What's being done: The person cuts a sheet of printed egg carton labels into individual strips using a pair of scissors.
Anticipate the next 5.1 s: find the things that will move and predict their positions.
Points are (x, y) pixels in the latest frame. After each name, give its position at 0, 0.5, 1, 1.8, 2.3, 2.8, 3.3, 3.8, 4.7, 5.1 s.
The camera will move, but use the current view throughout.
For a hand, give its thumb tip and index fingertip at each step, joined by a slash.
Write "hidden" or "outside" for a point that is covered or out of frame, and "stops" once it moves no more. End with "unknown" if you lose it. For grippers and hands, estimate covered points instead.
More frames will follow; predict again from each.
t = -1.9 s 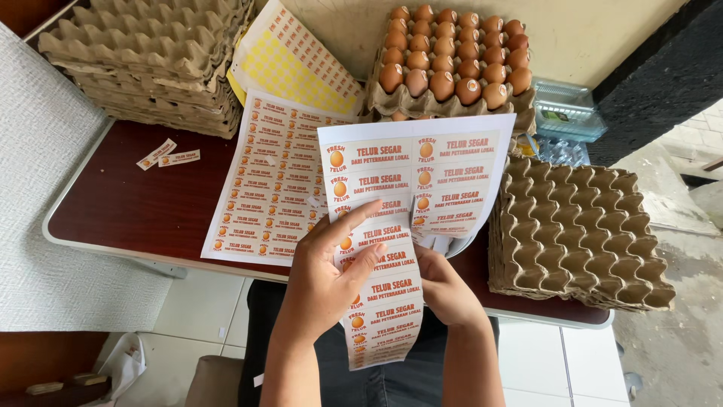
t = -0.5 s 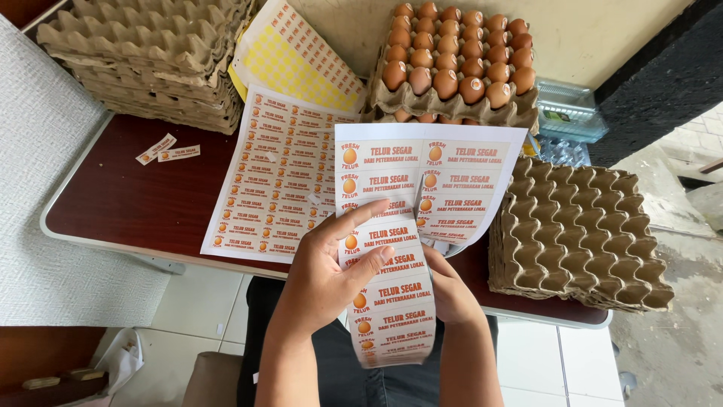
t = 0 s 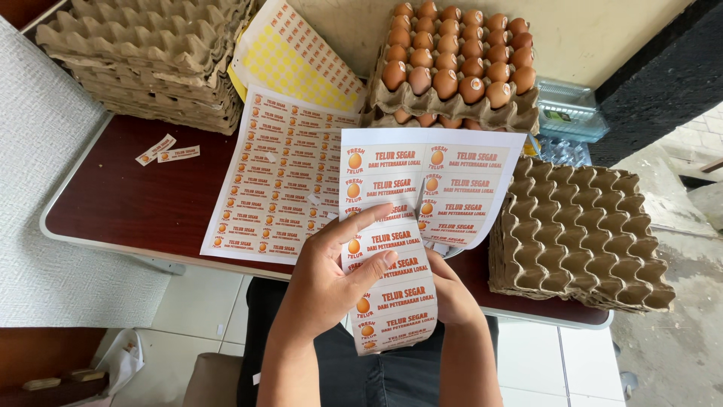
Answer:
printed egg label strip: (386, 240) (388, 243) (387, 238) (386, 239) (384, 240) (377, 240) (380, 242) (384, 246) (384, 253) (387, 259)
printed egg label sheet half: (469, 185) (470, 187) (471, 184) (468, 186) (467, 185) (465, 183) (468, 199) stops
left hand: (393, 254)/(394, 209) (394, 253)/(395, 208) (395, 254)/(396, 207) (393, 255)/(395, 208) (392, 255)/(394, 209) (383, 234)/(389, 206) (390, 246)/(389, 202) stops
right hand: (416, 273)/(405, 253) (413, 276)/(403, 252) (413, 275)/(403, 252) (411, 275)/(403, 250) (405, 271)/(388, 254) (399, 262)/(383, 255) (403, 262)/(381, 243) (414, 265)/(396, 243) (411, 266)/(398, 242) (414, 269)/(403, 250)

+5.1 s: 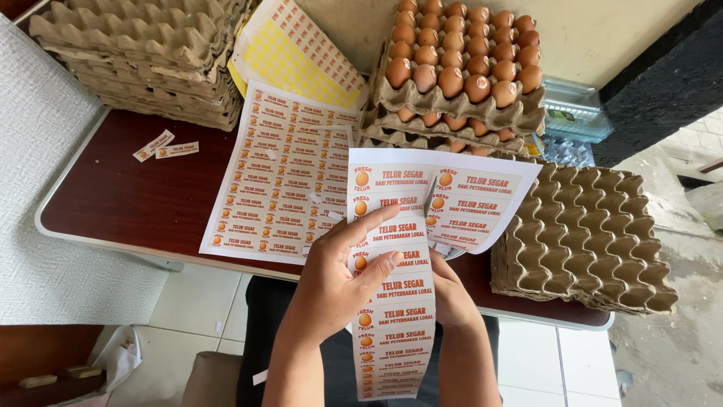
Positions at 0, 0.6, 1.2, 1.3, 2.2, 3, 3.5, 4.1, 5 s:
printed egg label strip: (394, 262) (395, 256) (398, 270) (398, 270) (389, 244) (401, 258) (402, 265) (407, 281) (411, 282)
printed egg label sheet half: (478, 203) (484, 197) (483, 202) (485, 203) (482, 194) (484, 210) (484, 210) (488, 206) (494, 201)
left hand: (398, 254)/(400, 208) (399, 254)/(402, 210) (402, 258)/(404, 210) (402, 258)/(405, 213) (405, 253)/(402, 207) (406, 257)/(414, 213) (407, 258)/(414, 215) (409, 259)/(416, 214) (415, 259)/(420, 213)
right hand: (417, 270)/(406, 250) (410, 268)/(396, 248) (411, 273)/(402, 251) (410, 273)/(400, 252) (402, 261)/(382, 249) (425, 265)/(409, 243) (427, 268)/(410, 243) stops

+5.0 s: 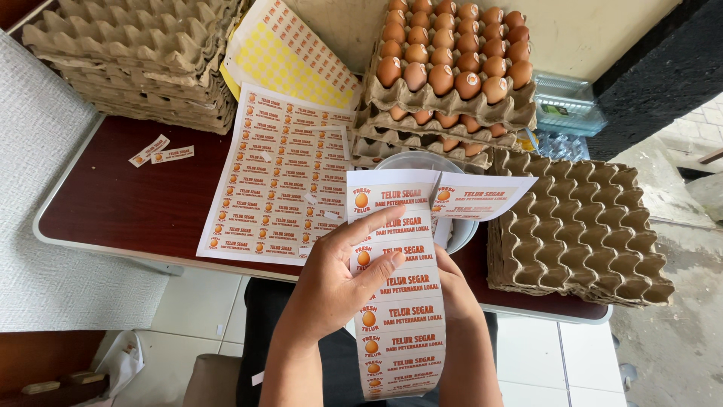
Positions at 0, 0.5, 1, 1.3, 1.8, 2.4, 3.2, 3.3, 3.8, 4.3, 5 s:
black-handled scissors: (433, 201) (432, 202) (431, 202) (430, 202) (433, 197) (438, 198) (439, 197) (439, 196) (438, 196) (437, 194) (463, 210)
printed egg label strip: (399, 278) (401, 280) (398, 279) (397, 280) (398, 277) (403, 271) (405, 261) (405, 261) (403, 259) (402, 255) (373, 224)
printed egg label sheet half: (479, 196) (479, 195) (476, 194) (475, 194) (479, 190) (481, 202) (481, 201) (481, 201) (481, 194) (477, 187) (416, 249)
left hand: (402, 255)/(407, 210) (402, 255)/(406, 211) (400, 255)/(406, 211) (399, 256)/(406, 211) (401, 256)/(407, 210) (407, 260)/(414, 214) (411, 261)/(416, 218) (410, 261)/(415, 218) (407, 258)/(415, 215) (408, 255)/(414, 212) (384, 230)/(382, 194)
right hand: (418, 268)/(409, 244) (418, 268)/(408, 245) (416, 267)/(407, 245) (415, 266)/(403, 245) (413, 263)/(400, 249) (422, 254)/(409, 234) (422, 257)/(412, 235) (421, 258)/(412, 235) (415, 256)/(402, 238) (413, 252)/(398, 230) (445, 223)/(439, 233)

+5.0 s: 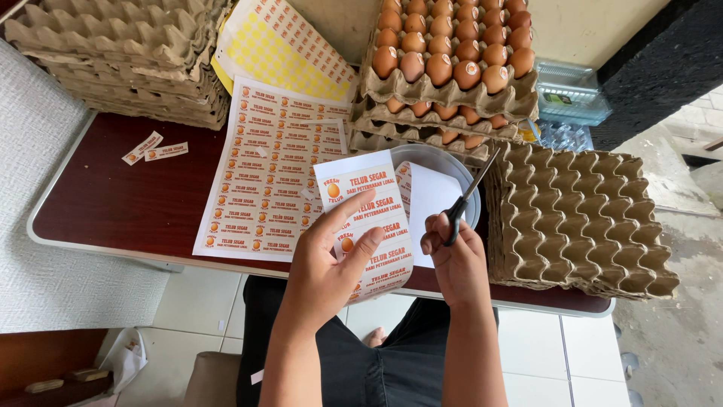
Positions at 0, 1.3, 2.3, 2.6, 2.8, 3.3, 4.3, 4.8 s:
black-handled scissors: (461, 206) (463, 216) (492, 211) (471, 209) (468, 209) (435, 207) (342, 250) (343, 245)
printed egg label strip: (367, 224) (378, 239) (388, 213) (380, 205) (394, 179) (372, 210) (269, 208) (275, 210)
left hand: (378, 230)/(376, 192) (360, 250)/(378, 243) (386, 243)/(382, 273) (391, 232)/(389, 220) (378, 214)/(361, 196) (399, 228)/(378, 190) (315, 217)/(272, 188) (324, 223)/(281, 188)
right hand: (443, 220)/(437, 230) (428, 236)/(429, 229) (458, 217)/(458, 222) (439, 222)/(439, 225) (436, 223)/(435, 226) (409, 226)/(407, 228) (337, 267)/(338, 280) (342, 266)/(342, 277)

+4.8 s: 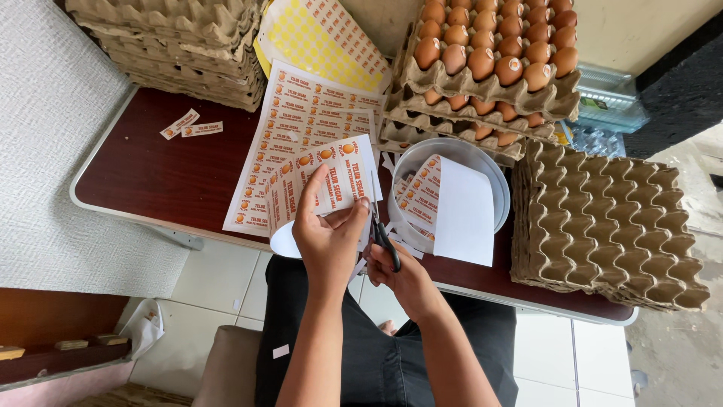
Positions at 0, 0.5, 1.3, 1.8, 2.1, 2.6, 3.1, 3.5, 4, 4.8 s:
black-handled scissors: (377, 226) (383, 222) (384, 222) (383, 222) (381, 222) (379, 221) (379, 220) (378, 219) (382, 223) (395, 223)
printed egg label strip: (320, 184) (328, 181) (329, 182) (328, 183) (325, 183) (323, 182) (323, 181) (323, 180) (327, 181) (339, 183)
left hand: (366, 201)/(326, 164) (377, 198)/(335, 161) (379, 198)/(339, 159) (374, 198)/(336, 160) (373, 198)/(334, 160) (373, 197)/(332, 160) (373, 195)/(331, 159) (371, 195)/(331, 159) (363, 189)/(335, 162) (382, 199)/(353, 168)

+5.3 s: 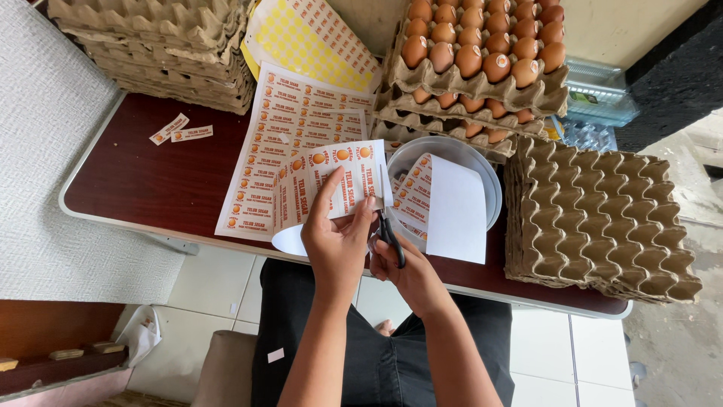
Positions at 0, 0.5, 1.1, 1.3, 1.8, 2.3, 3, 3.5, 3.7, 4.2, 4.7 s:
black-handled scissors: (384, 222) (381, 221) (380, 222) (382, 222) (384, 222) (384, 222) (384, 222) (395, 222) (404, 223) stops
printed egg label strip: (325, 185) (321, 183) (321, 185) (321, 184) (326, 184) (326, 183) (328, 183) (336, 186) (346, 188) stops
left hand: (369, 201)/(341, 169) (366, 198)/(336, 165) (365, 200)/(338, 168) (366, 199)/(338, 167) (369, 199)/(341, 166) (369, 199)/(341, 167) (357, 193)/(339, 168) (374, 200)/(357, 171) (386, 204)/(373, 174) stops
right hand: (378, 240)/(375, 253) (378, 240)/(377, 254) (375, 242)/(379, 259) (377, 242)/(383, 260) (375, 242)/(386, 258) (371, 238)/(381, 257) (372, 241)/(378, 257) (387, 237)/(383, 249) (396, 235)/(386, 242) stops

